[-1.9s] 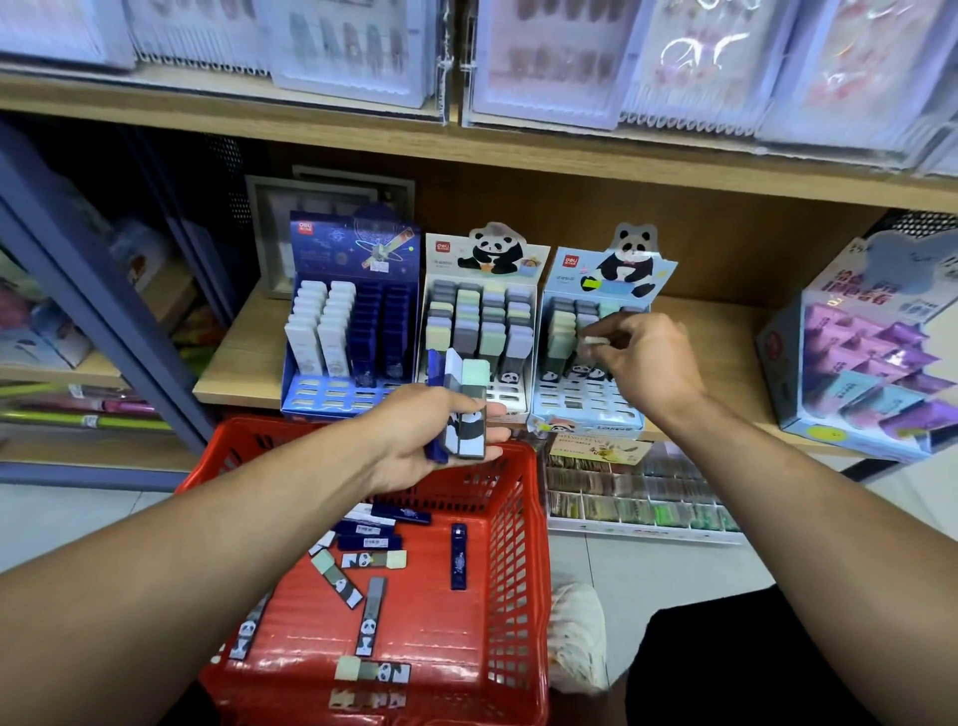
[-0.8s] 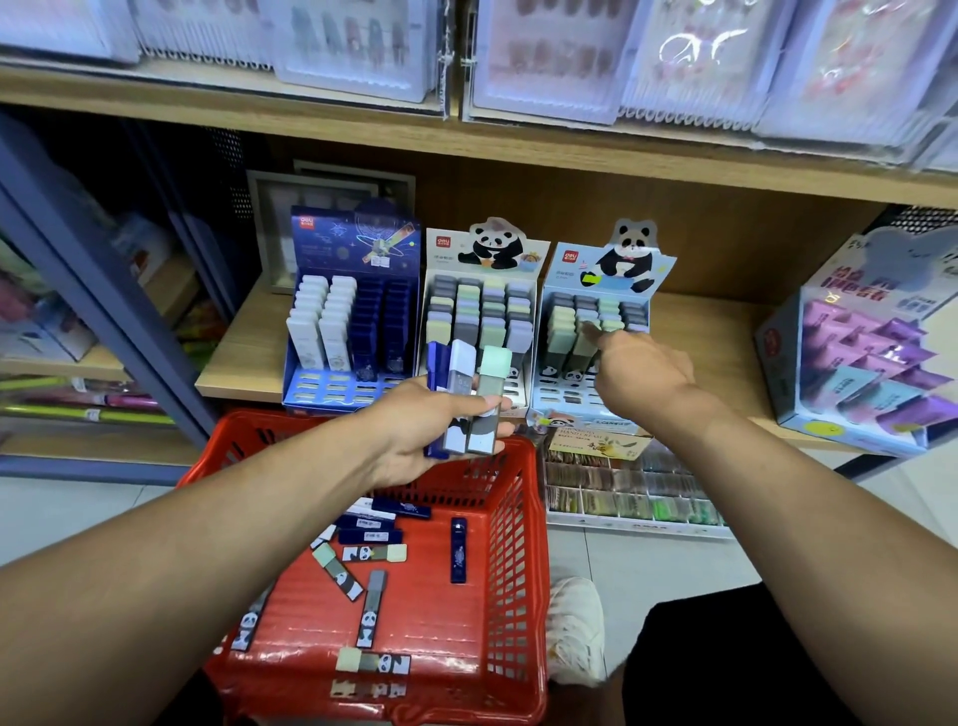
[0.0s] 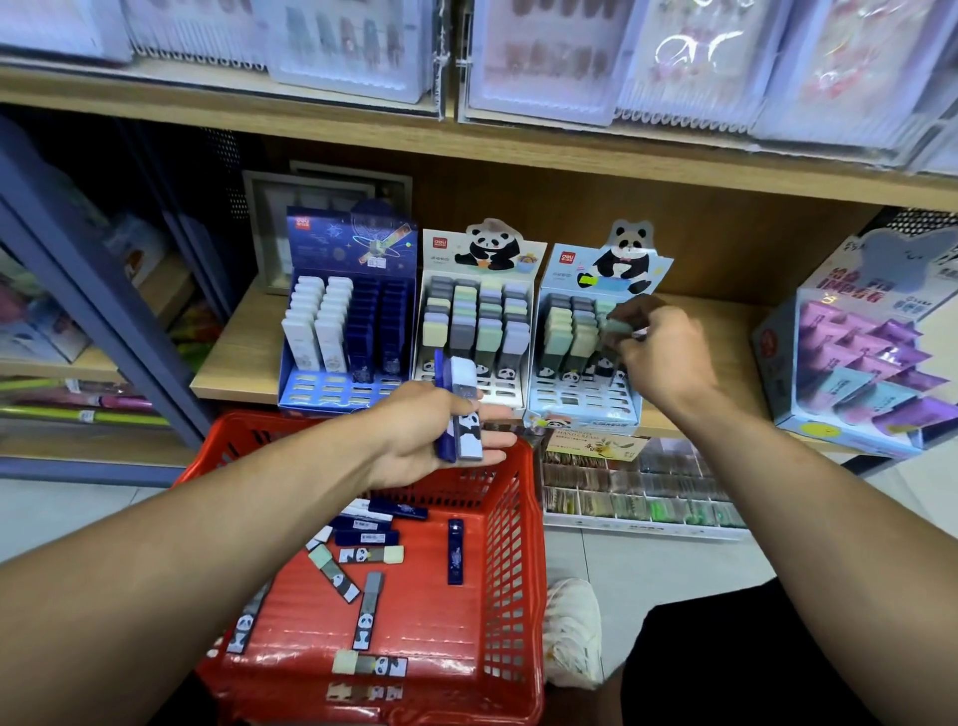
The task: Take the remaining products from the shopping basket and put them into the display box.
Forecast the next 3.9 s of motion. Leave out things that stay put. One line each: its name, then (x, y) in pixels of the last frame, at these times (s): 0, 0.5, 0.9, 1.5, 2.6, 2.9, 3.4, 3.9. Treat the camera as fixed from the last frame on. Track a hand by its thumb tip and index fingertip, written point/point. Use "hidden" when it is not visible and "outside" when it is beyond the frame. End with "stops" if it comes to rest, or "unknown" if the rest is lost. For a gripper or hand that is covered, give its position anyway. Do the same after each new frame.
panda lead case with pale blue cap: (467, 409) (470, 399) (486, 391) (631, 351) (624, 360) stops
navy blue lead case: (443, 404) (443, 401) (449, 400) (446, 411) (484, 388) (471, 394) (404, 364) (391, 358)
left hand: (469, 408)/(486, 401) (479, 392)/(492, 390) (490, 385)/(499, 381) (454, 362)/(475, 395) (490, 395)/(495, 383) (478, 405)/(483, 397) (353, 464)/(351, 393) (359, 468)/(352, 386)
right hand: (630, 340)/(611, 326) (640, 342)/(612, 333) (593, 333)/(596, 329) (643, 336)/(634, 330) (645, 351)/(643, 338) (461, 360)/(455, 347) (403, 336)/(405, 327) (385, 338)/(383, 335)

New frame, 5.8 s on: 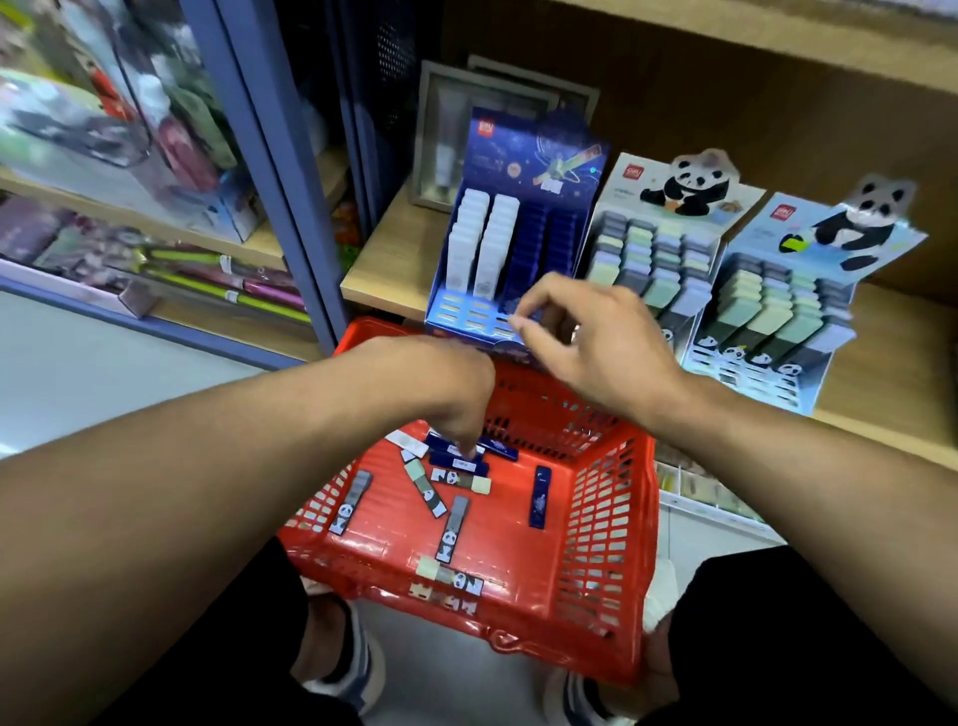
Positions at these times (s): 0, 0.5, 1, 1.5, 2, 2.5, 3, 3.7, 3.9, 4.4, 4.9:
navy blue lead case: (539, 497) (539, 497) (495, 515) (432, 584) (464, 486) (446, 479) (458, 490) (477, 508) (483, 513) (516, 504) (604, 367)
navy blue lead case: (497, 448) (497, 448) (497, 448) (497, 448) (497, 448) (492, 444) hidden hidden hidden (504, 467) (528, 388)
navy blue lead case: (458, 464) (458, 464) (458, 464) (458, 464) (458, 464) (458, 464) (446, 462) (455, 484) (464, 482) (485, 454) (506, 358)
navy blue lead case: (446, 448) (446, 448) (446, 448) (446, 448) (446, 448) (446, 448) (443, 458) (448, 477) (453, 477) (471, 431) (486, 325)
panda lead case with grey cap: (350, 503) hidden hidden hidden hidden (413, 467) (418, 484) (409, 483) (425, 480) (452, 470) (461, 365)
panda lead case with pale yellow cap: (449, 576) (449, 576) (449, 576) (458, 520) (466, 469) (454, 460) hidden hidden hidden hidden (598, 325)
panda lead case with pale yellow cap: (461, 481) (461, 481) (461, 481) (461, 481) (461, 481) (461, 481) (464, 498) (469, 522) (470, 529) (480, 528) (466, 518)
white lead case: (456, 440) (456, 440) (456, 440) (456, 440) (456, 440) (456, 440) (443, 449) (440, 465) (443, 457) hidden hidden
white lead case: (407, 443) (407, 443) (407, 443) (407, 443) (404, 450) (401, 457) (420, 461) (407, 461) (424, 441) (446, 416) (445, 297)
right hand: (515, 319)/(520, 316) (541, 489)/(549, 487) (504, 539)/(509, 530) (442, 577)/(442, 561) (489, 484)/(483, 482) (467, 478)/(489, 435) (468, 492)/(472, 454) (454, 506)/(455, 483) (464, 509)/(465, 507) (480, 486)/(483, 492) (559, 333)/(563, 354)

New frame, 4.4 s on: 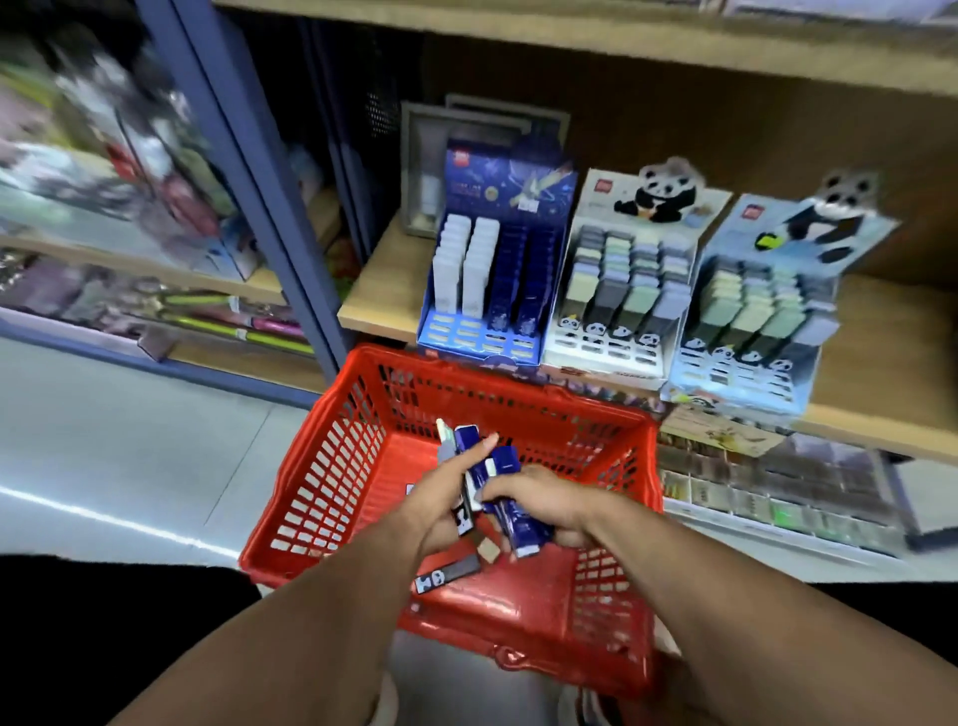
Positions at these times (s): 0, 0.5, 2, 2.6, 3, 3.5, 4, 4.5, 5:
navy blue lead case: (516, 516) (583, 371) (536, 367) (569, 308) (520, 302) (500, 305) stops
navy blue lead case: (501, 479) (510, 396) (504, 442) (483, 432) (455, 467) (443, 481) (477, 446) (502, 444) (515, 445)
navy blue lead case: (482, 467) (492, 371) (491, 359) (462, 356) (465, 382) (470, 392) (477, 360) (492, 365) (505, 370)
navy blue lead case: (469, 446) (468, 338) hidden hidden hidden hidden hidden (478, 381) (491, 385)
panda lead case with grey cap: (455, 486) (452, 382) (461, 374) (445, 363) (446, 367) (449, 373) (451, 379) (461, 416) (473, 420)
panda lead case with pale yellow cap: hidden (566, 329) hidden (495, 382) (478, 415) (478, 422) (502, 393) (579, 312) (580, 305)
panda lead case with mint green cap: (445, 434) hidden (450, 356) (435, 336) (448, 352) (462, 370) (447, 335) (446, 351) (461, 355)
white lead case: (443, 433) (425, 315) (442, 350) (424, 335) (456, 354) (459, 362) (436, 336) (437, 356) (452, 360)
left hand: (505, 446)/(506, 459) (530, 328)/(520, 341) (528, 377)/(534, 376) (503, 382)/(484, 378) (489, 412)/(469, 387) (488, 421)/(470, 397) (506, 399)/(496, 383) (529, 378)/(519, 395) (541, 377)/(531, 398)
right hand: (479, 500)/(482, 505) (534, 340)/(538, 360) (530, 317)/(496, 340) (575, 272)/(534, 281) (520, 286)/(509, 268) (508, 279)/(500, 271) (494, 342)/(507, 347) (576, 276)/(585, 267) (585, 288)/(589, 287)

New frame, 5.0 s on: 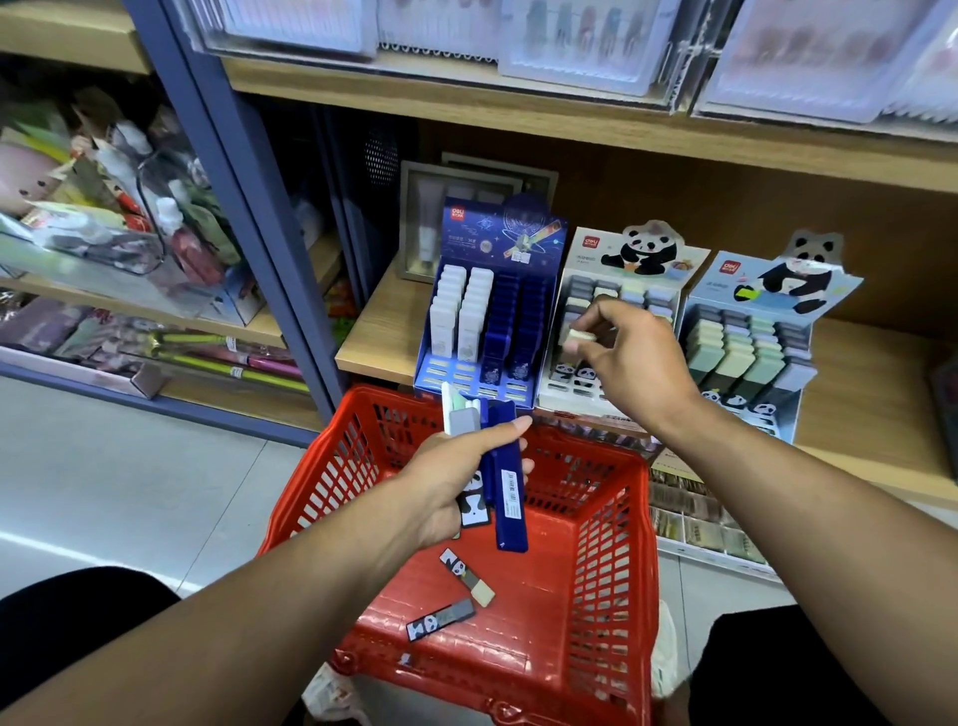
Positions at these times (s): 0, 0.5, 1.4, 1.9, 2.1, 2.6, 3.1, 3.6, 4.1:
navy blue lead case: (509, 491) (515, 483) (544, 383) (529, 360) (529, 360) (523, 361) hidden hidden hidden
navy blue lead case: (500, 424) (496, 421) (485, 446) (482, 441) (483, 442) (485, 437) (481, 430) (510, 397) (503, 366)
navy blue lead case: (486, 434) (484, 430) (466, 426) (462, 426) (463, 425) (467, 428) (463, 426) (466, 445) (474, 444)
panda lead case with mint green cap: (457, 403) (452, 402) (435, 399) (430, 398) (431, 397) (433, 395) (441, 388) (425, 402) (424, 404)
white lead case: (448, 407) (443, 407) (422, 403) (418, 401) (419, 400) (418, 398) (432, 386) (414, 405) (412, 406)
left hand: (534, 425)/(524, 443) (522, 415)/(522, 433) (506, 414)/(494, 420) (491, 412)/(488, 421) (486, 418)/(491, 423) (484, 429)/(495, 425) (487, 426)/(508, 421) (481, 428)/(490, 431) (478, 427)/(482, 427)
right hand: (574, 338)/(578, 338) (520, 368)/(538, 357) (522, 368)/(551, 365) (528, 342)/(527, 341) (529, 342)/(528, 326) (553, 342)/(526, 311) (498, 377)/(483, 381) (519, 344)/(531, 344) (511, 352)/(515, 347)

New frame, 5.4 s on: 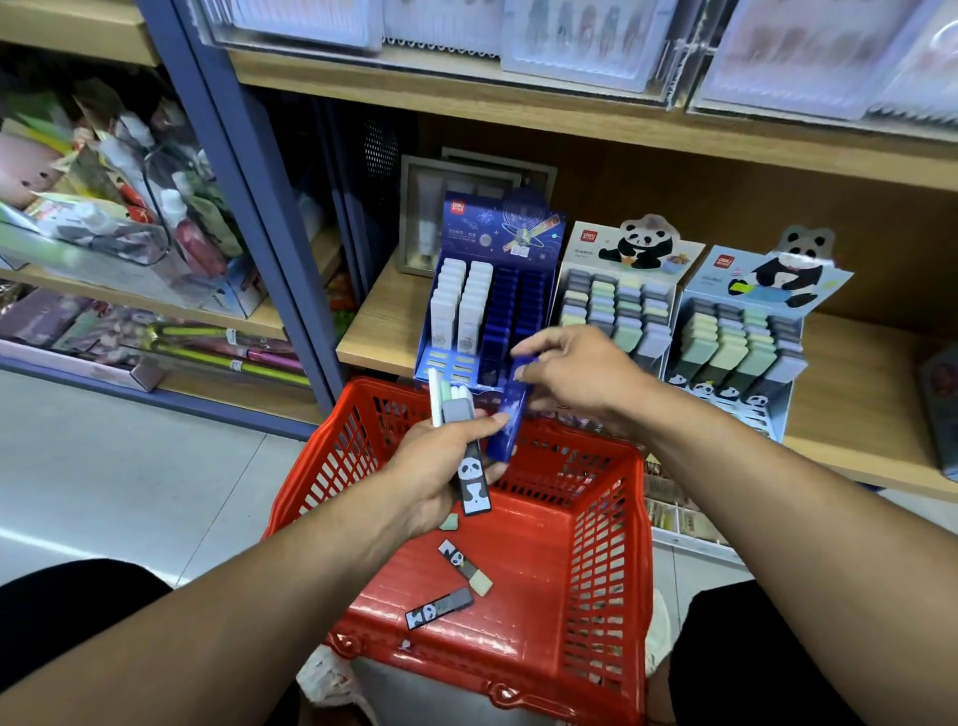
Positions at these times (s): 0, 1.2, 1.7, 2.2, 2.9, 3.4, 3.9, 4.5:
navy blue lead case: (510, 409) (519, 362) (524, 357) (524, 357) (524, 357) (524, 357) (524, 357) hidden
panda lead case with grey cap: (467, 458) (489, 440) (527, 452) (591, 374) (595, 350) stops
panda lead case with mint green cap: (446, 397) (440, 402) (479, 399) (488, 406) (500, 417) (519, 418) (495, 411) (434, 402)
white lead case: (461, 395) (469, 432) (505, 432) (517, 436) (527, 435) (548, 438) (563, 386) (466, 337)
white lead case: hidden (454, 428) (490, 433) (504, 439) (514, 438) (529, 440) (513, 437) (452, 437)
white lead case: (436, 400) (430, 396) (471, 393) (480, 398) (488, 402) (509, 400) (484, 399) (408, 396)
left hand: (512, 420)/(500, 415) (507, 409)/(492, 398) (547, 426)/(530, 400) (551, 413)/(533, 412) (522, 424)/(541, 434) (558, 430)/(559, 404) (533, 418)/(527, 405) (449, 398)/(448, 392)
right hand: (518, 373)/(511, 358) (535, 342)/(517, 329) (511, 399)/(522, 412) (617, 349)/(606, 328) (633, 344)/(603, 321) (541, 382)/(550, 400) (579, 351)/(576, 350) (475, 327)/(472, 319)

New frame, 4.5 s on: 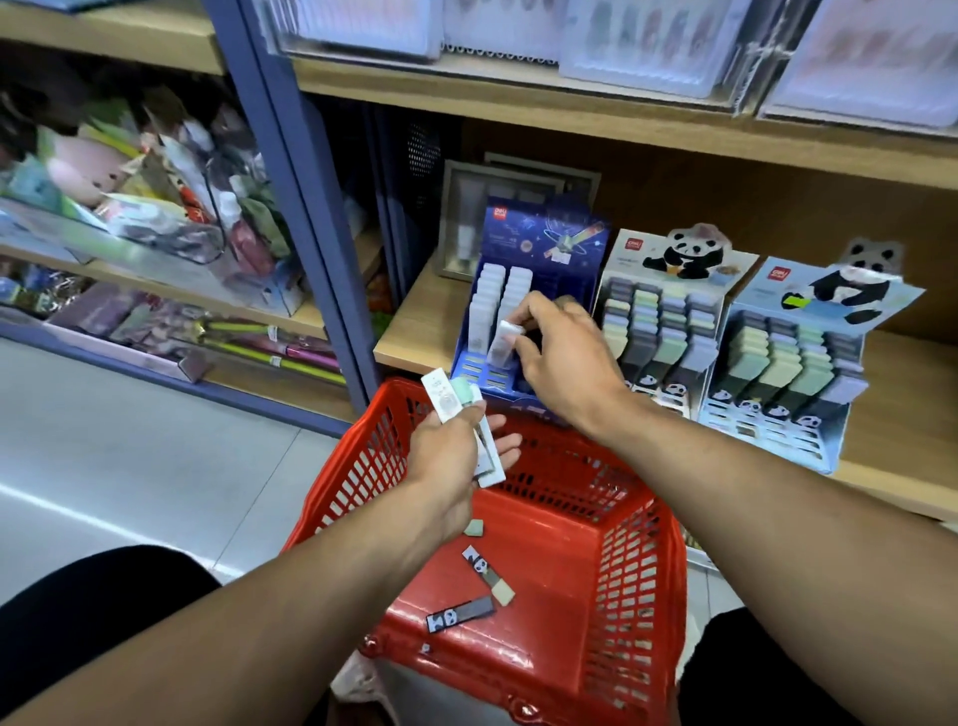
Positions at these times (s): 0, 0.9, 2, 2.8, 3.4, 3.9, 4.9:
panda lead case with mint green cap: (470, 407) (458, 403) hidden (447, 401) (413, 387) (430, 406) (426, 386)
white lead case: (486, 443) (474, 425) (478, 343) hidden hidden hidden hidden
white lead case: (445, 400) (433, 389) (434, 412) (469, 408) (488, 395) (474, 347) (472, 346)
left hand: (485, 404)/(485, 398) (470, 398)/(472, 384) (449, 401)/(448, 395) (481, 384)/(473, 389) (428, 359)/(438, 373) (427, 387)/(438, 385) (419, 395)/(455, 394)
right hand: (515, 334)/(512, 325) (472, 343)/(480, 327) (486, 330)/(484, 322) (463, 359)/(464, 356) (473, 395)/(451, 340) (486, 336)/(476, 324) (478, 317)/(485, 331)

